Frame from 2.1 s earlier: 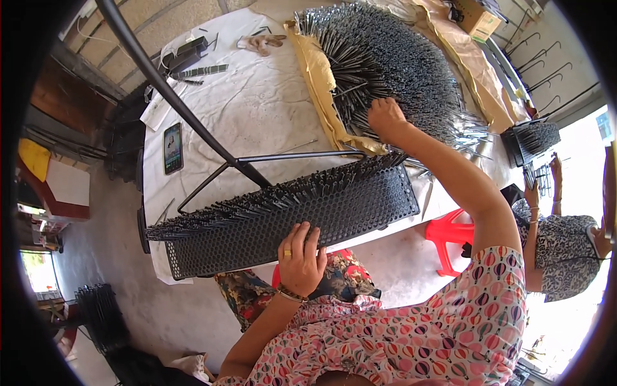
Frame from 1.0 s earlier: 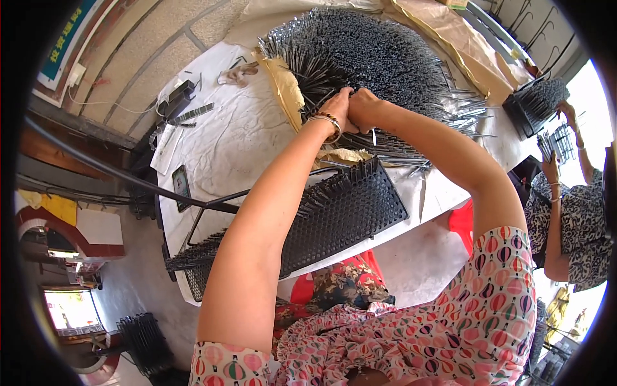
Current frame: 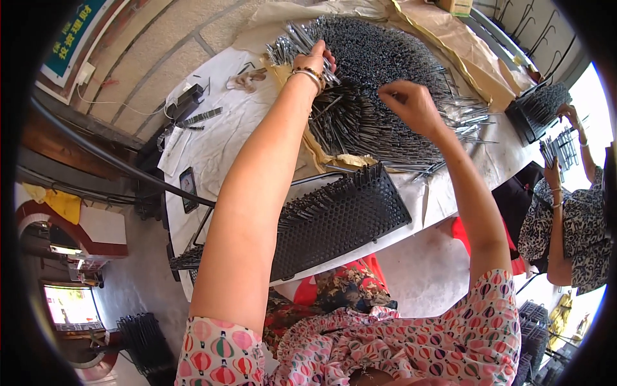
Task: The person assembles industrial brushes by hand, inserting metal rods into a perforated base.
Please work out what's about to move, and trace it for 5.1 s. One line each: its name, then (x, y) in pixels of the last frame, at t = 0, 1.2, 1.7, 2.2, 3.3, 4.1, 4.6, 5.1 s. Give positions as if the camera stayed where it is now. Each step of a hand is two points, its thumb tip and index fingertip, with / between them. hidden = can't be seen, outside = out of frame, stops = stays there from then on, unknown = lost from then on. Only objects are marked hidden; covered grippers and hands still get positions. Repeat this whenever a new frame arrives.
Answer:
bundle of metal rods: (303, 50) (284, 265) (266, 287) (275, 287) (240, 304) stops
few metal rods: hidden hidden hidden hidden (242, 298) (180, 272) hidden hidden
left hand: (320, 40)/(325, 51) (309, 273)/(308, 274) (282, 291)/(290, 287) (284, 291)/(291, 285) (250, 309)/(255, 301) (243, 307)/(246, 299) stops
right hand: (381, 96)/(380, 89) (301, 296)/(302, 278) (301, 291)/(298, 273) (296, 295)/(293, 286) (228, 283)/(232, 279) (173, 269)/(171, 261) (177, 272)/(168, 267) (179, 271)/(172, 268)

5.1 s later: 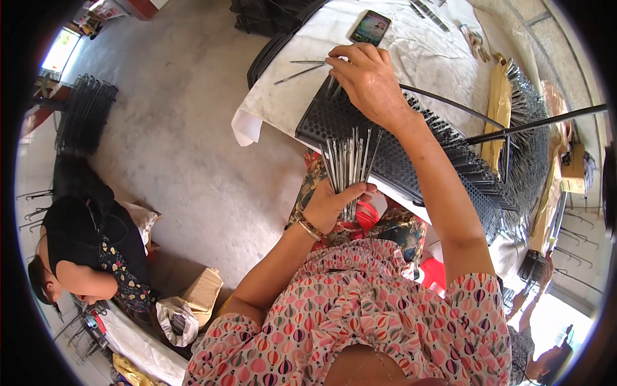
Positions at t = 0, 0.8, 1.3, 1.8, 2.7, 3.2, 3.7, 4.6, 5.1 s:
few metal rods: hidden (375, 151) (351, 80) hidden hidden hidden hidden hidden hidden
few metal rods: hidden hidden hidden hidden hidden hidden hidden (396, 112) (371, 86)
right hand: (338, 75)/(335, 63) (376, 118)/(376, 125) (360, 71)/(366, 64) (353, 73)/(360, 66) (366, 71)/(369, 59) (356, 80)/(353, 69) (397, 106)/(396, 100) (408, 100)/(413, 88) (369, 79)/(376, 66)

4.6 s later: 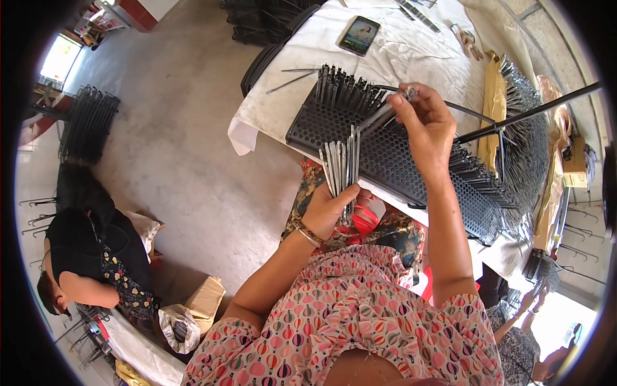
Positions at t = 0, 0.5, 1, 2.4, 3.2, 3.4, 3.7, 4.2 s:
few metal rods: (382, 114) (356, 90) hidden hidden hidden hidden hidden hidden
few metal rods: hidden hidden hidden hidden hidden hidden (372, 162) (380, 94)
right hand: (393, 101)/(397, 89) (354, 83)/(361, 70) (344, 91)/(343, 73) (391, 117)/(386, 120) (369, 209)/(373, 188) (383, 154)/(381, 149) (384, 134)/(381, 128) (381, 86)/(385, 72)

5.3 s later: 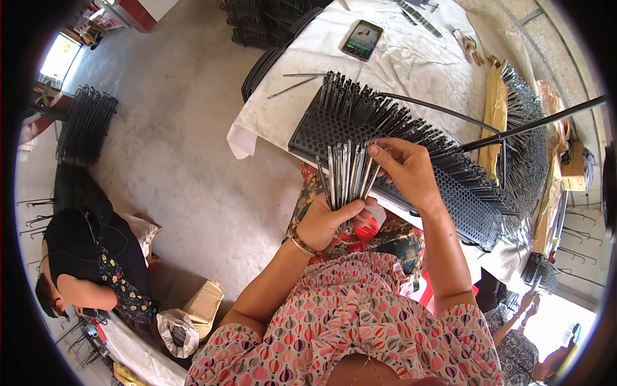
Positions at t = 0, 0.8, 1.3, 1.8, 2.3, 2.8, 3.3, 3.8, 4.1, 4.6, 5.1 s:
bundle of metal rods: (346, 179) (347, 176) (348, 175) (351, 174) (352, 176) (347, 173) (338, 168) (347, 167) (352, 162) (361, 161) (357, 169)
few metal rods: hidden hidden hidden hidden (378, 176) (376, 182) (418, 130) hidden hidden hidden hidden
left hand: (359, 203)/(364, 192) (358, 193)/(364, 190) (361, 195)/(366, 189) (361, 195)/(368, 191) (364, 196)/(371, 190) (361, 193)/(367, 186) (355, 191)/(358, 172) (356, 191)/(368, 176) (363, 185)/(373, 174) (371, 184)/(377, 169) (369, 191)/(378, 184)
right hand: (378, 145)/(381, 141) (388, 109)/(393, 93) (374, 111)/(378, 95) (397, 133)/(403, 123) (384, 155)/(383, 152) (389, 158)/(388, 156) (426, 126)/(436, 110) (400, 116)/(409, 102) (396, 141)/(399, 123) (415, 137)/(409, 132) (405, 150)/(402, 148)

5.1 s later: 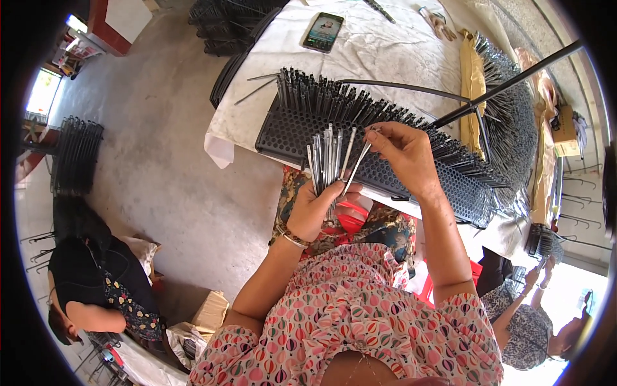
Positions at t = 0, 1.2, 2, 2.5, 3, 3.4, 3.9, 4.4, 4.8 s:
bundle of metal rods: (327, 162) (331, 168) (341, 171) (344, 173) (343, 173) (342, 173) (345, 176) (332, 172) (347, 175)
few metal rods: hidden hidden (387, 132) (386, 113) hidden hidden hidden hidden hidden
few metal rods: hidden hidden hidden hidden hidden hidden hidden (390, 157) (401, 127)
left hand: (341, 183)/(351, 175) (341, 188)/(347, 181) (352, 189)/(360, 182) (347, 190)/(356, 188) (348, 192)/(355, 191) (349, 193)/(357, 187) (350, 195)/(359, 191) (346, 187)/(353, 183) (351, 191)/(358, 188)
right hand: (371, 136)/(369, 134) (363, 108)/(363, 95) (404, 115)/(403, 109) (396, 105)/(401, 94) (381, 124)/(384, 110) (397, 130)/(399, 122) (363, 229)/(363, 213) (402, 144)/(402, 137) (407, 121)/(415, 111)

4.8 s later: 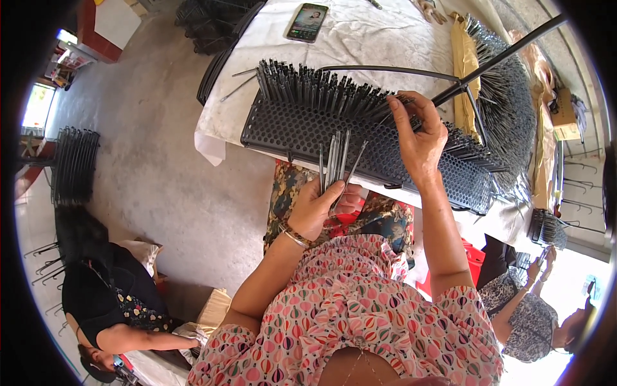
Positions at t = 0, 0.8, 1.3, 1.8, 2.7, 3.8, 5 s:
bundle of metal rods: (335, 165) (343, 164) (347, 167) (349, 170) (353, 170) (355, 171) (351, 176)
few metal rods: hidden hidden (402, 126) (400, 110) hidden hidden hidden
left hand: (341, 181)/(348, 178) (348, 188)/(356, 183) (351, 182)/(360, 178) (347, 182)/(357, 180) (355, 186)/(366, 180) (356, 183)/(367, 180) (346, 178)/(361, 176)
right hand: (393, 105)/(401, 95) (371, 136)/(373, 128) (422, 106)/(420, 99) (408, 99)/(413, 89) (379, 155)/(384, 141) (425, 113)/(429, 102) (403, 118)/(408, 105)

